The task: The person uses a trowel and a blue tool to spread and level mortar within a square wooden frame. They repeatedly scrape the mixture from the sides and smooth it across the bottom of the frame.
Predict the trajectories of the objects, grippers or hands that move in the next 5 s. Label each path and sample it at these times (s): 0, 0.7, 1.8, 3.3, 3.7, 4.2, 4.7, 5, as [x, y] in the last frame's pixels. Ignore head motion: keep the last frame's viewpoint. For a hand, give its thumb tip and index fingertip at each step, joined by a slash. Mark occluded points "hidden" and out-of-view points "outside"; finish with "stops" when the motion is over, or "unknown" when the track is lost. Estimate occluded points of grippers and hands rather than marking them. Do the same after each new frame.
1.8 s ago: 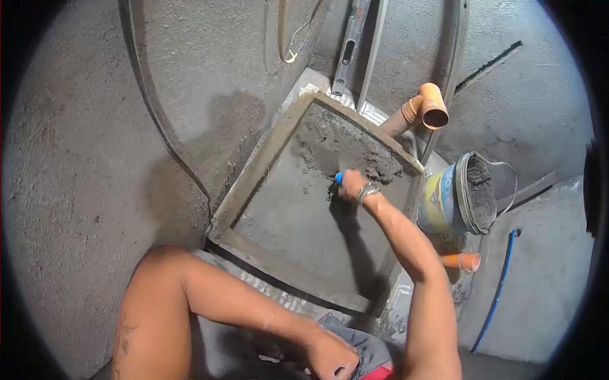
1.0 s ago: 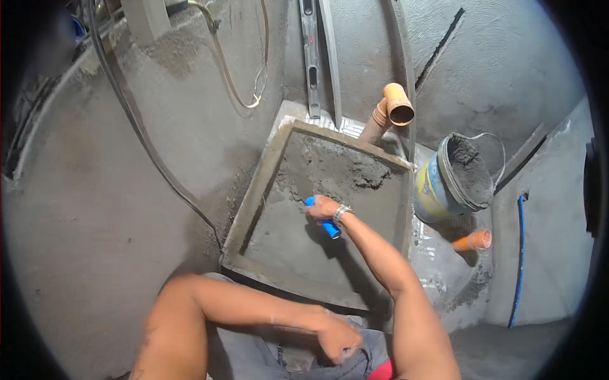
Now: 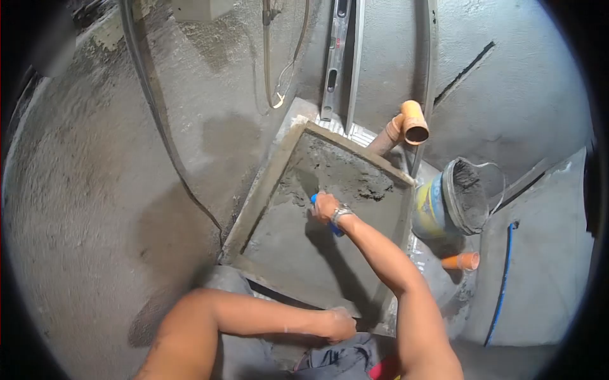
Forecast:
blue-handled trowel: [314, 198] [324, 199] [324, 192] [319, 179] [320, 164] [321, 166] [314, 188] [328, 155]
right hand: [315, 206]/[321, 200] [322, 208]/[328, 209] [321, 199]/[330, 199] [316, 191]/[322, 190] [320, 175]/[325, 176] [324, 176]/[328, 175] [315, 198]/[319, 196] [331, 164]/[335, 162]

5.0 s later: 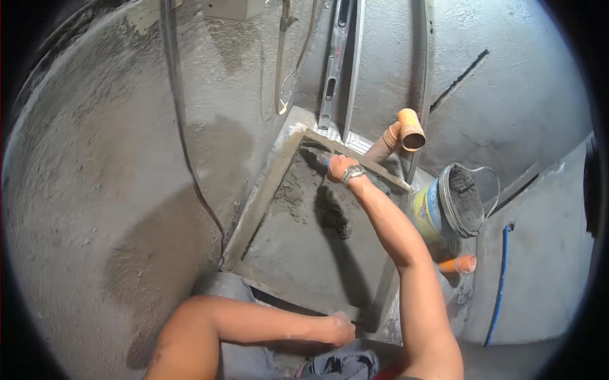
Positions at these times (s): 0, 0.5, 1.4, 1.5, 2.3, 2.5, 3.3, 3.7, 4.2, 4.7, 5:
blue-handled trowel: [328, 161] [325, 144] [312, 179] [313, 188] [334, 174] [330, 185] [322, 188] [319, 190] [336, 197] [334, 173] [333, 172]
right hand: [331, 170]/[335, 169] [327, 154]/[329, 154] [310, 184]/[313, 183] [318, 197]/[321, 195] [330, 180]/[336, 184] [326, 194]/[333, 194] [320, 194]/[328, 197] [315, 197]/[324, 198] [333, 205]/[343, 209] [330, 180]/[339, 183] [330, 181]/[339, 181]

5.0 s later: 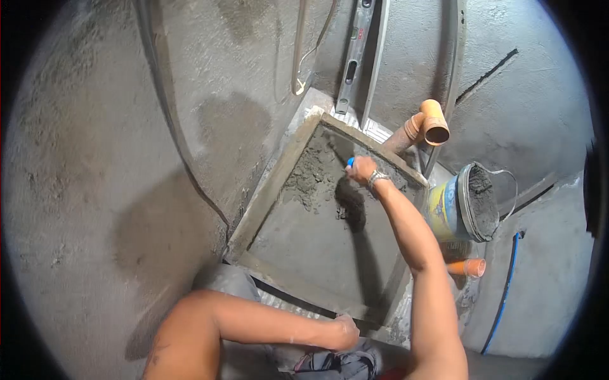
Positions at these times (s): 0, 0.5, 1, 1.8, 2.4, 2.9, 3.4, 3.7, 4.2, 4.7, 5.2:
blue-handled trowel: [350, 161] [339, 161] [355, 152] [356, 177] [345, 182] [337, 180] [349, 169] [340, 174] [349, 164] [357, 137] [349, 123]
right hand: [347, 171]/[356, 171] [340, 168]/[345, 170] [356, 160]/[362, 161] [353, 187]/[362, 189] [340, 188]/[350, 191] [334, 184]/[343, 189] [347, 177]/[354, 179] [337, 181]/[345, 182] [350, 170]/[357, 174] [363, 144]/[366, 146] [354, 132]/[358, 134]

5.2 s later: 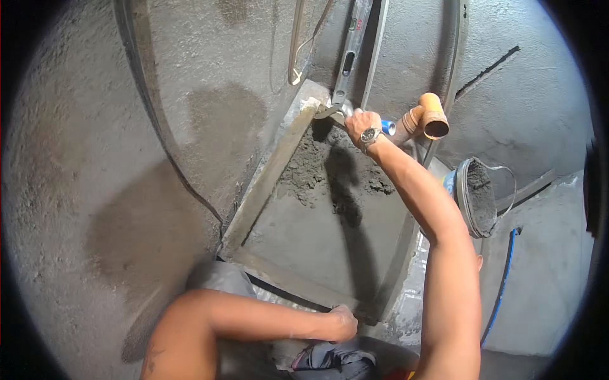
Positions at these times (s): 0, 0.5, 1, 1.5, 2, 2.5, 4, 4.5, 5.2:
blue-handled trowel: [347, 115] [345, 150] [340, 168] [348, 159] [332, 159] [338, 157] [338, 130] stops
right hand: [352, 124]/[356, 126] [341, 159]/[348, 161] [335, 173]/[344, 182] [340, 161]/[346, 173] [324, 162]/[332, 170] [330, 156]/[332, 167] [341, 137]/[344, 139] [348, 132]/[349, 134] [348, 140]/[349, 139]

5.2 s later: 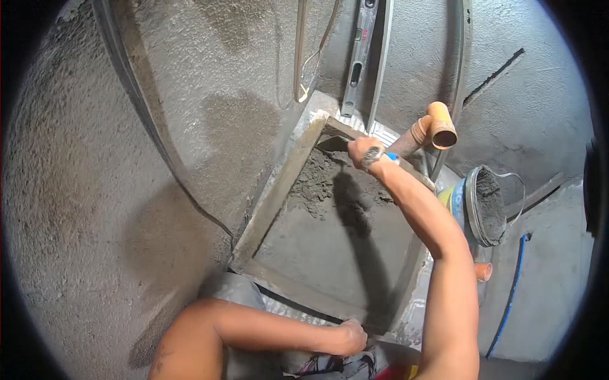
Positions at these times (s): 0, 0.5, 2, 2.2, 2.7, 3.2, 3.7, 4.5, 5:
blue-handled trowel: [351, 144] [367, 190] [360, 190] [360, 189] [360, 181] [356, 177] [351, 172] [343, 173] [355, 186]
right hand: [357, 154]/[357, 152] [364, 198]/[371, 199] [352, 195]/[355, 204] [357, 194]/[363, 199] [354, 186]/[360, 189] [353, 187]/[359, 183] [350, 179]/[353, 177] [342, 183]/[346, 180] [356, 195]/[360, 193]

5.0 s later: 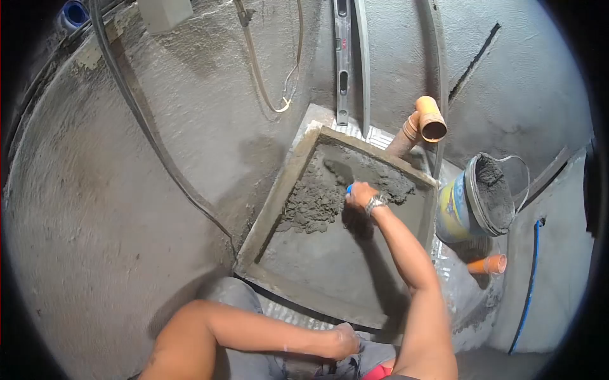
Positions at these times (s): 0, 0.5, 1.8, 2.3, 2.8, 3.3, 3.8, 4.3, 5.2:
blue-handled trowel: [349, 188] [348, 192] [373, 232] [397, 217] [380, 202] [365, 214] [363, 211] [374, 200] [366, 191]
right hand: [350, 196]/[355, 194] [344, 200]/[353, 201] [368, 239]/[379, 230] [392, 222]/[398, 223] [375, 208]/[383, 208] [363, 220]/[370, 220] [359, 218]/[367, 218] [368, 204]/[374, 208] [360, 195]/[367, 199]

